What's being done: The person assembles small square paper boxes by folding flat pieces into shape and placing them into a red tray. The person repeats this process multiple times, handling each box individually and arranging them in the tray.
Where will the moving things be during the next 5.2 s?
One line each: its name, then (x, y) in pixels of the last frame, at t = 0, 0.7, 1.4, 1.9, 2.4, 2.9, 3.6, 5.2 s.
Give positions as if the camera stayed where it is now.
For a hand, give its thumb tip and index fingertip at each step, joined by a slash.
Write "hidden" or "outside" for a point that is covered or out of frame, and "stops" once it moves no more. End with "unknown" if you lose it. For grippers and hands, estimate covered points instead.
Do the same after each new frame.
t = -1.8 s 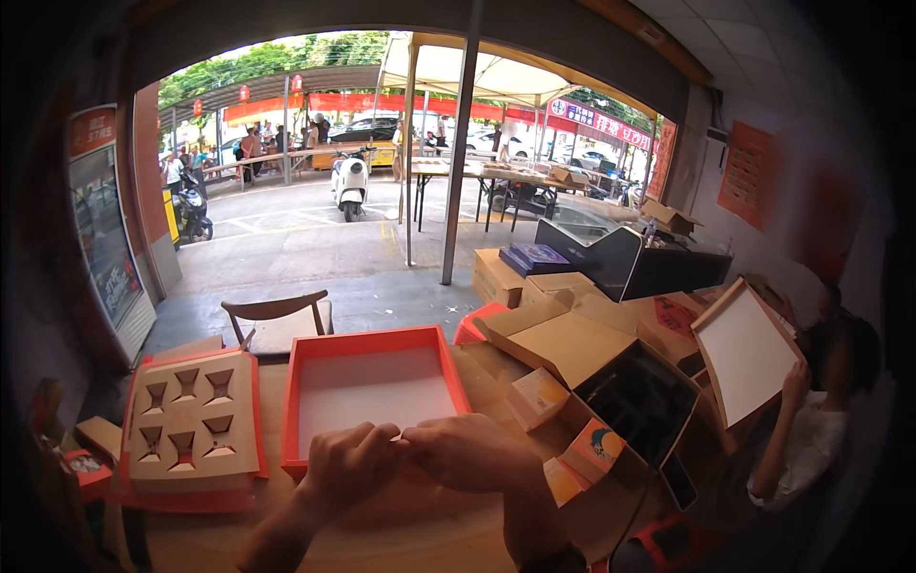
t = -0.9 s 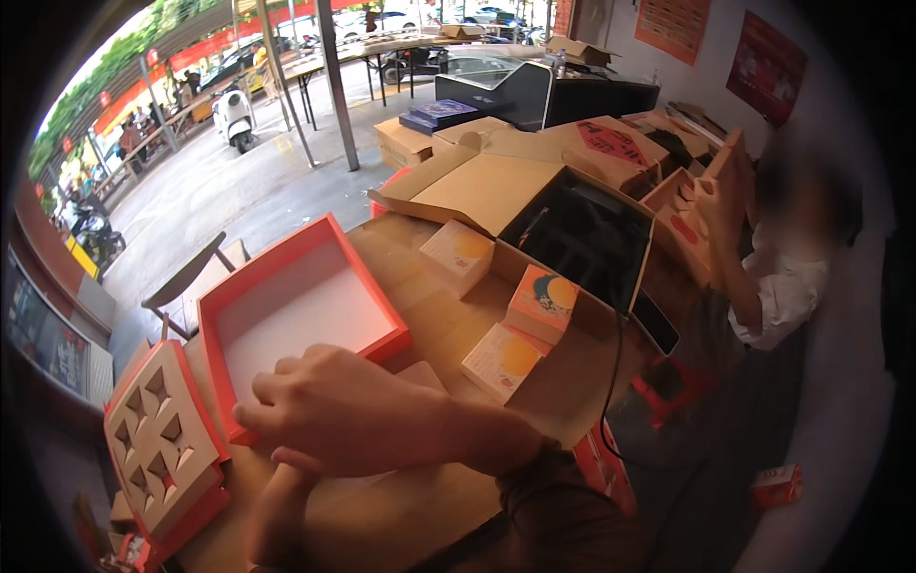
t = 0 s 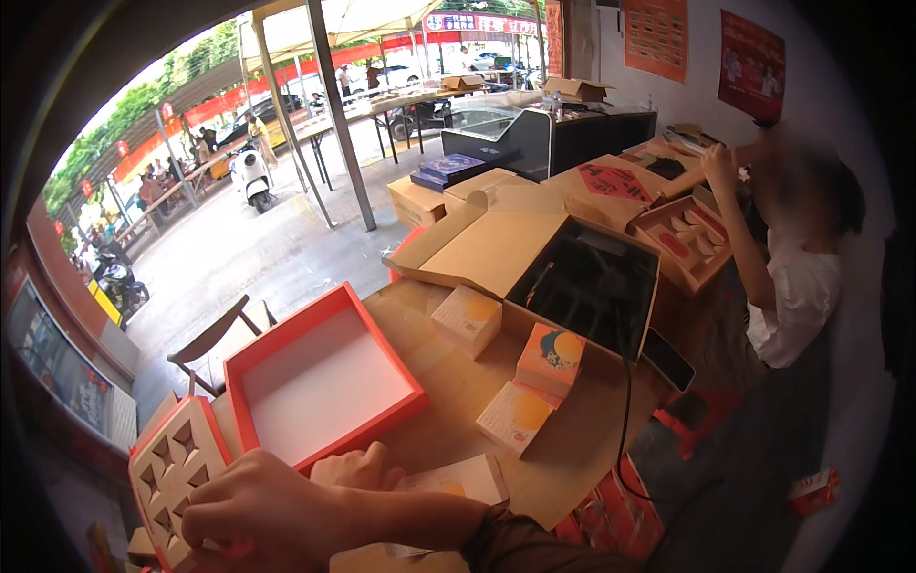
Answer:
small orange and cream paper box: (467, 318) (471, 317) (229, 399) (240, 383) (231, 375) (213, 399) (221, 395) (254, 370)
left hand: (398, 473)/(373, 469) (475, 334)/(449, 288) (265, 449)/(225, 436) (237, 466)/(188, 421) (222, 439)/(173, 390) (210, 428)/(151, 376) (200, 422)/(166, 364) (245, 393)/(195, 353)
right hand: (206, 549)/(222, 543) (391, 316)/(373, 348) (241, 399)/(235, 334) (268, 392)/(266, 317) (240, 409)/(250, 311) (230, 428)/(230, 338) (239, 411)/(257, 361) (253, 366)/(276, 335)

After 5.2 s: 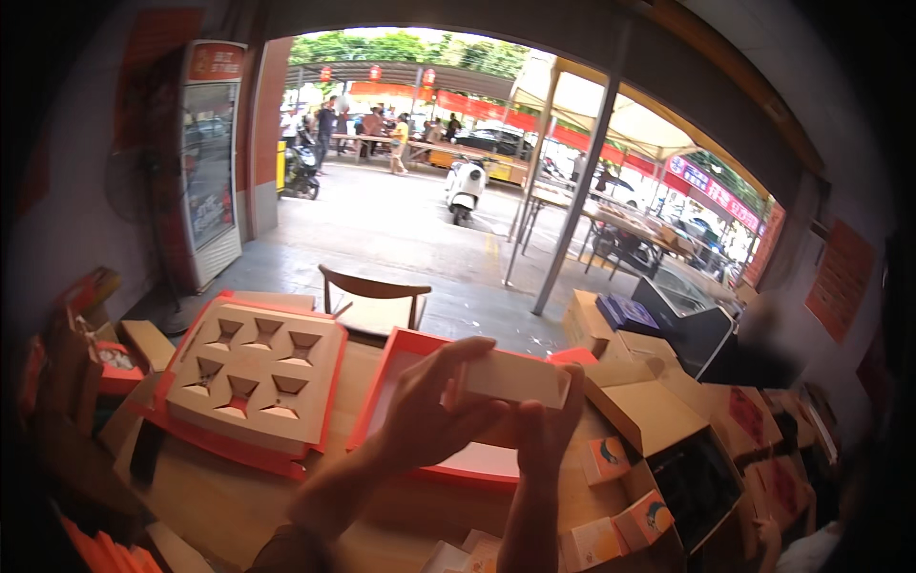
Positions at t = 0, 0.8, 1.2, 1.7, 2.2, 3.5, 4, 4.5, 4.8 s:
small orange and cream paper box: (512, 394) (494, 378) (515, 394) (515, 387) (524, 378) (479, 374) (471, 371) (471, 342) (483, 352)
left hand: (501, 407)/(484, 344) (459, 373)/(463, 321) (470, 402)/(487, 337) (462, 388)/(473, 342) (447, 345)/(436, 306) (438, 348)/(435, 319) (424, 330)/(420, 318) (408, 324)/(397, 303) (406, 335)/(411, 326)
right hand: (519, 392)/(543, 382) (527, 378)/(554, 368) (551, 372)/(579, 375) (553, 366)/(580, 378) (584, 366)/(585, 363) (515, 379)/(544, 343) (502, 385)/(536, 343) (543, 361)/(540, 342) (541, 361)/(536, 341)

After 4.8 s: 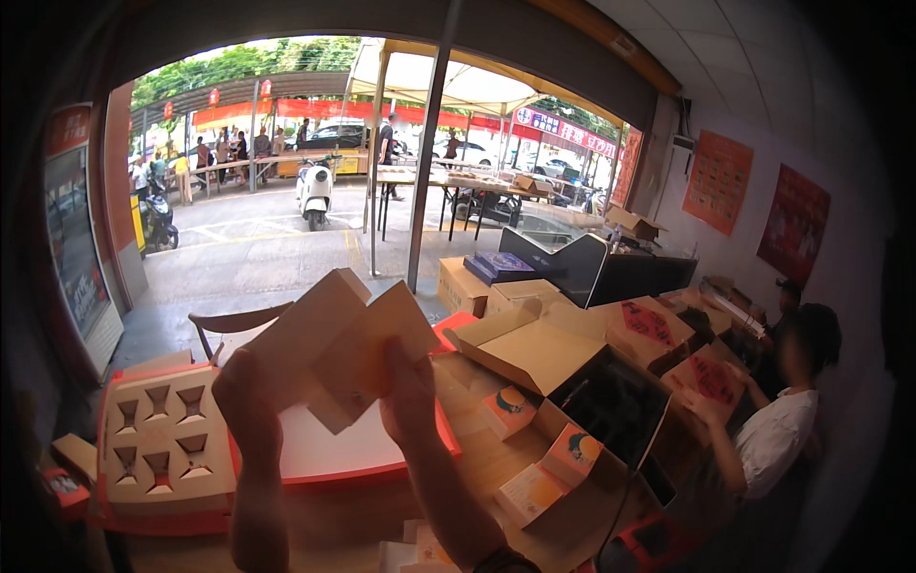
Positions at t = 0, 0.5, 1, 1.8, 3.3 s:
small orange and cream paper box: (332, 351) (387, 352) (370, 377) (367, 378) (415, 544)
left hand: (257, 357)/(261, 347) (332, 391)/(325, 372) (343, 388)/(322, 366) (302, 397)/(307, 386) (408, 519)/(409, 511)
right hand: (390, 341)/(382, 324) (395, 351)/(393, 338) (386, 361)/(385, 348) (409, 382)/(437, 351) outside

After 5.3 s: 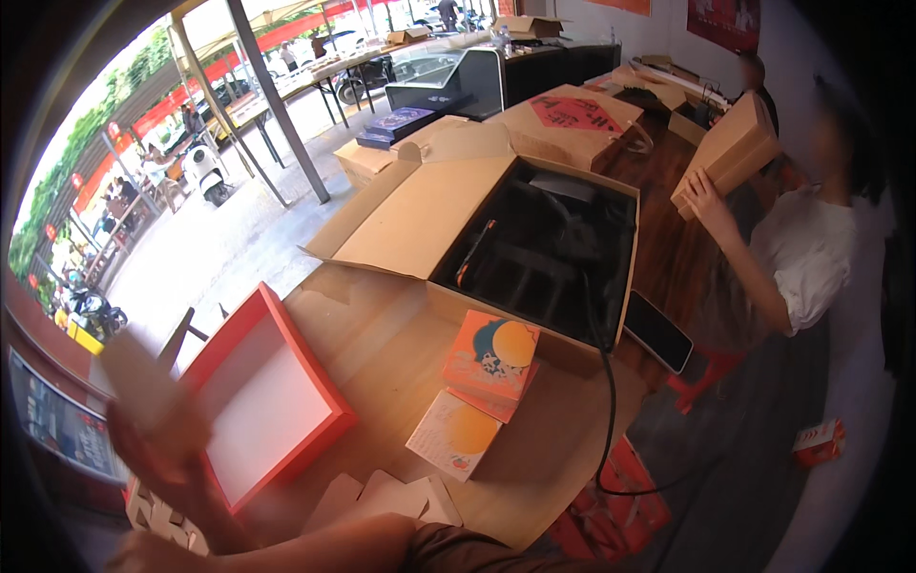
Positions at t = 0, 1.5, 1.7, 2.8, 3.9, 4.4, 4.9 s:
small orange and cream paper box with moon print: (155, 398) (106, 429) (107, 432) (104, 466) (107, 460) (110, 469) (112, 468)
left hand: (265, 440)/(206, 382) (140, 467)/(89, 453) (137, 469)/(88, 464) (115, 481)/(93, 447) (99, 492)/(90, 442) (117, 517)/(93, 459) (116, 516)/(91, 460)

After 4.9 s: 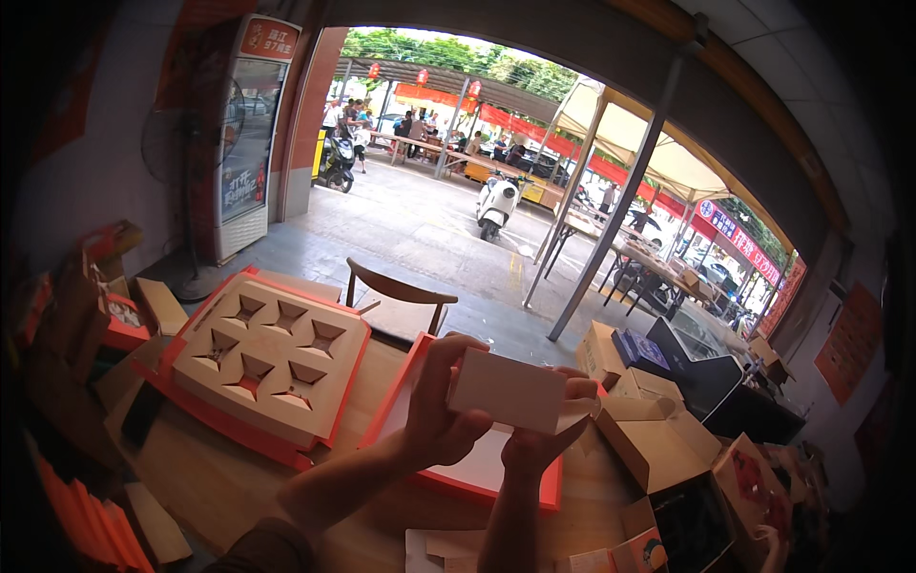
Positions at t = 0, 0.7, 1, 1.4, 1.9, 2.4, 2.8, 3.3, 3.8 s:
small orange and cream paper box with moon print: (508, 391) (550, 391) (551, 402) (539, 384) (550, 382) (555, 372) (495, 357) (524, 371) (520, 353)
left hand: (490, 423)/(475, 346) (514, 404)/(532, 340) (504, 419)/(523, 353) (492, 393)/(506, 334) (503, 390)/(508, 336) (496, 369)/(490, 322) (463, 342)/(457, 310) (481, 377)/(491, 341) (474, 340)/(480, 313)
right hand: (517, 393)/(558, 394) (601, 390)/(605, 380) (594, 385)/(604, 385) (598, 387)/(596, 396) (610, 389)/(607, 400) (614, 384)/(611, 388) (564, 368)/(551, 360) (590, 378)/(609, 362) (573, 376)/(595, 344)

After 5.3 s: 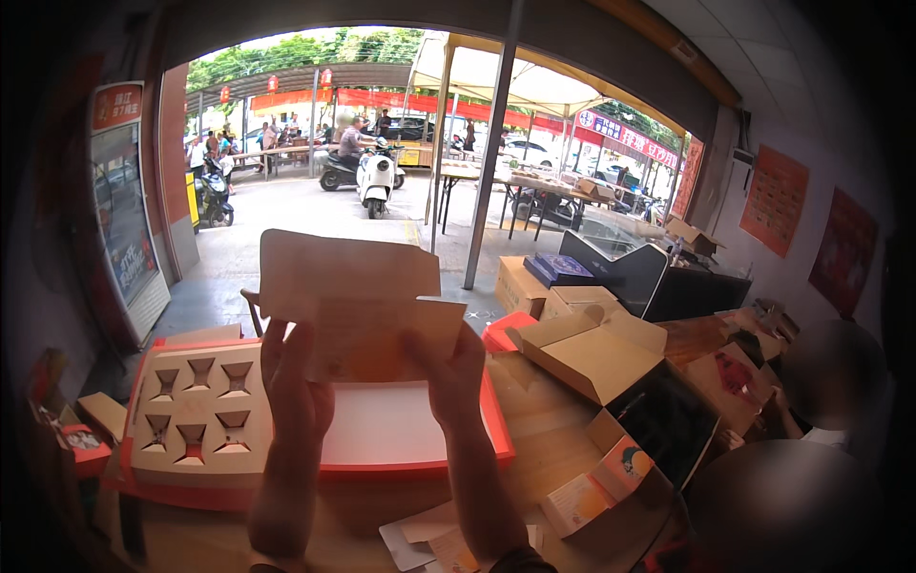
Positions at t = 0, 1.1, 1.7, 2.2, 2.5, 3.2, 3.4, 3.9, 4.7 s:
small orange and cream paper box with moon print: (358, 308) (364, 330) (467, 485) (440, 529) (461, 529) (490, 533) (506, 534) stops
left hand: (296, 326)/(301, 297) (301, 359)/(250, 309) (450, 444)/(458, 405) (453, 503)/(456, 492) (441, 525)/(436, 506) (467, 542)/(441, 525) (486, 529)/(484, 511) (497, 534)/(512, 522) (603, 481)/(644, 440)
right hand: (404, 335)/(413, 315) (402, 363)/(421, 356) (305, 560)/(284, 521) outside outside outside outside outside outside/(388, 569)

